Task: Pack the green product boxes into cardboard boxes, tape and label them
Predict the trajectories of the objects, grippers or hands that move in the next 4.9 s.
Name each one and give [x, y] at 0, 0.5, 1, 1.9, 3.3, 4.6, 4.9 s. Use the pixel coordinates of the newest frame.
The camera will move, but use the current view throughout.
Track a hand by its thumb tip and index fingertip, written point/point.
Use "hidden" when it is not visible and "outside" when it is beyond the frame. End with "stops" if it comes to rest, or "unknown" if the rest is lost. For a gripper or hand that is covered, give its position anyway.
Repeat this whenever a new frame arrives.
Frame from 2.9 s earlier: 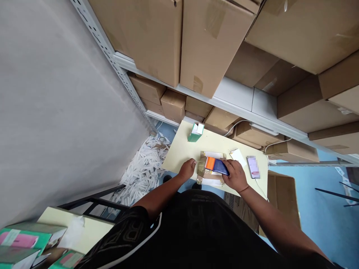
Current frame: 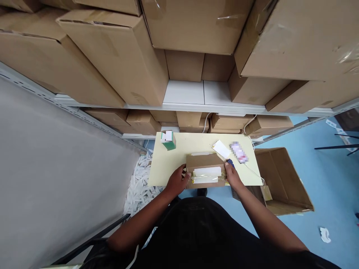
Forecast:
small cardboard box: [206, 170] [199, 169] [198, 168] [194, 171] outside outside outside
left hand: [188, 174]/[188, 165] [186, 168]/[183, 164] [179, 168]/[180, 166] [181, 177]/[174, 168] outside unknown

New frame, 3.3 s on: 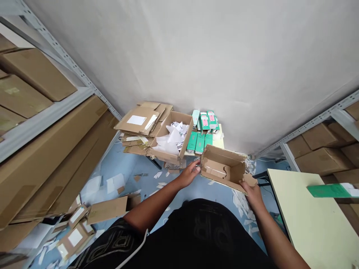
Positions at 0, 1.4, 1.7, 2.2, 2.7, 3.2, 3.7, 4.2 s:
small cardboard box: [224, 167] [206, 141] [205, 140] [203, 140] [202, 138] [203, 138] [226, 149] [286, 182]
crumpled white paper: hidden hidden [182, 127] [180, 124] [197, 130] [200, 142] [219, 151] [272, 178]
right hand: [239, 180]/[238, 181] [221, 144]/[220, 148] [221, 142]/[221, 147] [214, 146]/[215, 150] [213, 144]/[214, 148] [215, 147]/[216, 150] [237, 166]/[236, 168] [301, 207]/[295, 207]

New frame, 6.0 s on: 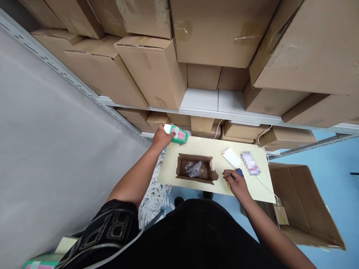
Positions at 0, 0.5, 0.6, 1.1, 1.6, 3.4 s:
small cardboard box: [195, 168] [195, 168] [195, 168] [195, 168] [195, 168] [166, 255]
green product box: [177, 134] [200, 168] [198, 167] [195, 167] [196, 170] [173, 224]
left hand: [175, 134]/[166, 128] [185, 165]/[183, 161] [183, 164]/[185, 162] [181, 166]/[180, 163] [182, 173]/[182, 166] outside/[159, 264]

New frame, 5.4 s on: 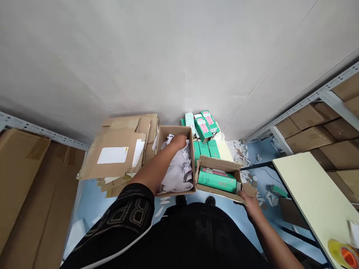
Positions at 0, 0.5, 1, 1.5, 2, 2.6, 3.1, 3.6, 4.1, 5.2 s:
small cardboard box: [219, 179] [218, 173] [219, 173] [244, 180] [317, 193] [352, 190] [343, 183] [340, 186] [336, 186] [340, 180]
blue and orange tape dispenser: [343, 254] [343, 254] [343, 254] [343, 254] [343, 254] [343, 254] [343, 254] [343, 254] [342, 241] [329, 184]
green product box: [217, 180] [216, 176] [217, 176] [243, 185] [310, 197] [342, 195] [335, 188] [336, 190] hidden hidden
crumpled white paper: hidden [179, 142] [208, 164] [233, 174] [306, 183] [344, 182] [339, 177] [340, 178] hidden hidden
left hand: [186, 144]/[186, 141] [178, 140]/[177, 138] [206, 161]/[207, 154] [226, 167]/[223, 154] [302, 182]/[300, 169] [343, 172]/[338, 172] [327, 175]/[326, 173] [333, 171]/[343, 164] [328, 173]/[328, 176] [343, 173]/[334, 175]
right hand: [238, 191]/[239, 191] [235, 187]/[236, 186] [236, 185]/[236, 184] [259, 203]/[256, 201] [326, 215]/[315, 206] outside outside/[348, 202] [344, 202]/[341, 203] [358, 230]/[354, 228] [351, 193]/[358, 185]

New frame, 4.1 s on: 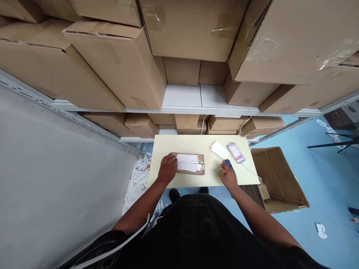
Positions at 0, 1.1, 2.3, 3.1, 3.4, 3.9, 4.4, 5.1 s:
small cardboard box: [188, 164] [182, 167] [182, 165] [189, 164] [190, 164] [188, 163] [190, 163] [189, 160]
blue and orange tape dispenser: [227, 167] [186, 162] [186, 162] [219, 164] [215, 168] [219, 170] [218, 171] [215, 173]
left hand: [176, 163]/[179, 160] [176, 159]/[179, 161] [171, 167]/[172, 154] [182, 172]/[178, 156] [182, 171]/[178, 155] [180, 173]/[170, 155] [180, 171]/[177, 163] [181, 169]/[182, 170]
right hand: [221, 170]/[220, 166] [193, 169]/[188, 158] [194, 168]/[189, 157] [228, 171]/[219, 158] [222, 173]/[215, 161] [223, 172]/[221, 167] [204, 173]/[205, 163] [219, 173]/[222, 172]

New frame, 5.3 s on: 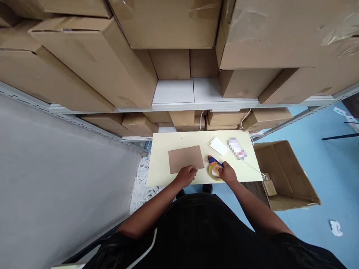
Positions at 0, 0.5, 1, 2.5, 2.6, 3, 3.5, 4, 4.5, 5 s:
small cardboard box: [186, 159] [186, 159] [186, 159] [186, 156] [188, 159] [183, 158] [184, 159] [182, 154] [177, 160] [178, 158]
blue and orange tape dispenser: [214, 168] [219, 169] [216, 184] hidden [204, 178] [207, 167] [201, 161] [204, 186] [199, 164] [192, 181]
left hand: [197, 167]/[196, 173] [211, 163]/[213, 166] [208, 155]/[206, 152] [196, 174]/[189, 157] [196, 180]/[190, 160] [189, 171]/[187, 154] [187, 185]/[189, 166] [191, 170]/[187, 155] [186, 171]/[185, 153] [188, 170]/[185, 152]
right hand: [221, 168]/[221, 167] [224, 174]/[222, 162] [216, 184]/[218, 177] unknown

